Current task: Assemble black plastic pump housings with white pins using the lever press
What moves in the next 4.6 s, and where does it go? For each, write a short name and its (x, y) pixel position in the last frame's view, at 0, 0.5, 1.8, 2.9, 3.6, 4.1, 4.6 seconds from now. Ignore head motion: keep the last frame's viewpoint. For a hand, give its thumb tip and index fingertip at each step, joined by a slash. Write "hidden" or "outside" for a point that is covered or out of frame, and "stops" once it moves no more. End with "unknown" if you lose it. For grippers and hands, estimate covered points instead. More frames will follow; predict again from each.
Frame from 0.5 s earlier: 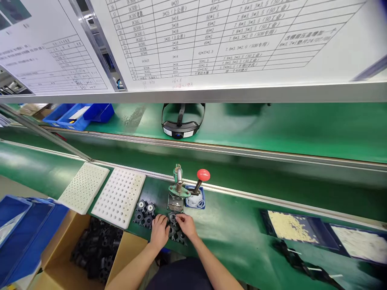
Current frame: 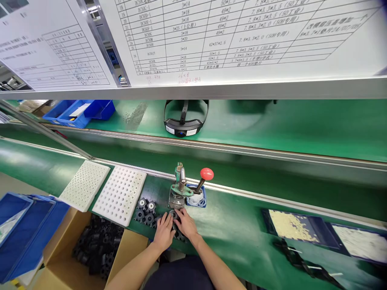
right hand: (177, 219)/(175, 209) (178, 219)/(174, 209) (180, 217)/(177, 208) (180, 225)/(175, 220) (177, 219)/(175, 213) (177, 220)/(174, 211) (184, 214)/(182, 207)

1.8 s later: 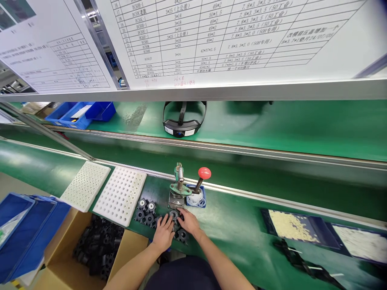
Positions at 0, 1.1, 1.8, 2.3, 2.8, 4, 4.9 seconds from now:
thin white sealing ring: hidden hidden hidden hidden hidden (199, 199) (187, 221)
left hand: (174, 233)/(175, 222) (173, 232)/(176, 220) (172, 229)/(175, 221) (171, 229)/(175, 223) (172, 233)/(175, 219) (179, 239)/(184, 227) (182, 237)/(185, 228)
right hand: (180, 217)/(177, 208) (180, 225)/(175, 220) (177, 219)/(175, 213) (177, 220)/(173, 211) (183, 214)/(182, 207) (198, 199)/(199, 199) (189, 219)/(191, 225)

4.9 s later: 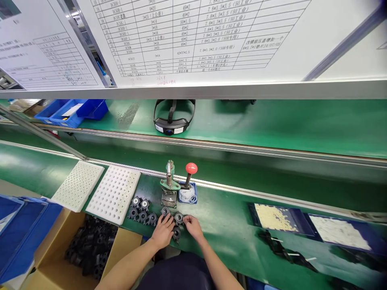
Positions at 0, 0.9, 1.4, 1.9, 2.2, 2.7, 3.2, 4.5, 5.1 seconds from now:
left hand: (173, 233)/(177, 224) (176, 235)/(179, 226) (178, 235)/(180, 223) (178, 235)/(179, 220) (178, 235)/(178, 221) (177, 234)/(178, 222) (174, 235)/(178, 224) (135, 256)/(139, 244) (171, 245)/(174, 234)
right hand: (181, 216)/(183, 221) (180, 218)/(182, 215) (182, 216)/(183, 216) (179, 219)/(180, 217) (179, 220)/(181, 216) (178, 218)/(179, 218) (179, 215)/(180, 217) (172, 228)/(172, 215) (181, 222)/(184, 210)

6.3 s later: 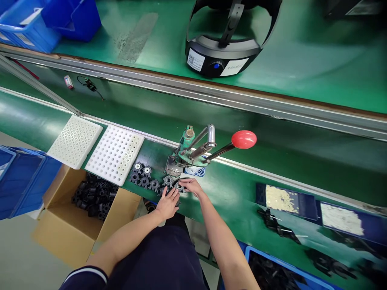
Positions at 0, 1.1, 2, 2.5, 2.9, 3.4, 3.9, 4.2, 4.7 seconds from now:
left hand: (181, 208)/(180, 194) (178, 204)/(179, 194) (173, 195)/(176, 184) (172, 194)/(176, 185) (172, 195)/(177, 185) (172, 195)/(176, 185) (172, 195)/(176, 185) (172, 194)/(176, 185) (133, 179)/(135, 178)
right hand: (179, 181)/(180, 181) (181, 181)/(181, 180) (178, 185)/(180, 181) (179, 186)/(179, 179) (179, 186)/(175, 179) (180, 186)/(179, 181) (178, 188)/(178, 184) (179, 188)/(177, 186) (181, 195)/(181, 190)

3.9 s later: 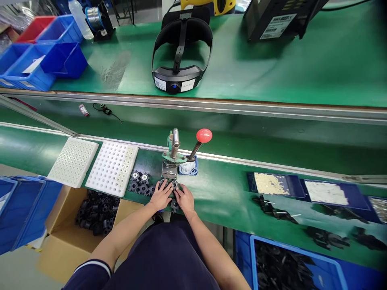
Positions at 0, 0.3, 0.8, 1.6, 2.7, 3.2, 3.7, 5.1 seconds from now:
cream round rotor: hidden hidden hidden hidden hidden (118, 182) (118, 176) (175, 178)
left hand: (171, 199)/(174, 188) (171, 198)/(174, 188) (133, 189)/(135, 188) (120, 184)/(117, 186) (156, 185)/(156, 178) (120, 180)/(116, 179) (122, 174)/(121, 172) (176, 190)/(176, 188)
right hand: (176, 191)/(176, 188) (177, 192)/(176, 190) (180, 197)/(179, 192) (179, 203)/(177, 199) (185, 192)/(183, 190) (187, 197)/(186, 195) (187, 194)/(186, 194) (228, 207)/(227, 209)

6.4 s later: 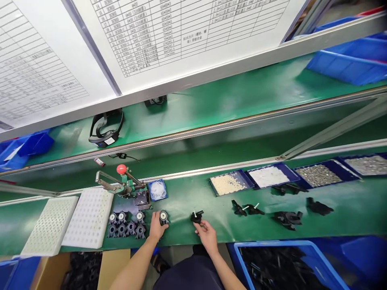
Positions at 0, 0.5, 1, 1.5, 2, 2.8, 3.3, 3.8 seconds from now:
black round pump housing: (163, 217) (165, 214) (146, 227) (109, 248) (92, 242) (98, 224) (105, 231) (130, 219)
black pump cover with white pin: (197, 217) (188, 221) (161, 226) (120, 245) (97, 244) (104, 225) (107, 231) (134, 217)
cream round rotor: (163, 216) (165, 213) (146, 225) (110, 246) (92, 242) (100, 222) hidden hidden
left hand: (166, 226)/(162, 211) (170, 222)/(166, 211) (151, 235)/(145, 219) (109, 253)/(110, 240) (91, 249)/(91, 235) (97, 226)/(97, 216) (106, 234)/(107, 221) (134, 224)/(134, 212)
right hand: (195, 223)/(197, 222) (188, 227)/(189, 228) (165, 231)/(165, 229) (124, 250)/(125, 247) (100, 250)/(100, 248) (106, 232)/(106, 231) (110, 234)/(109, 231) (132, 218)/(133, 215)

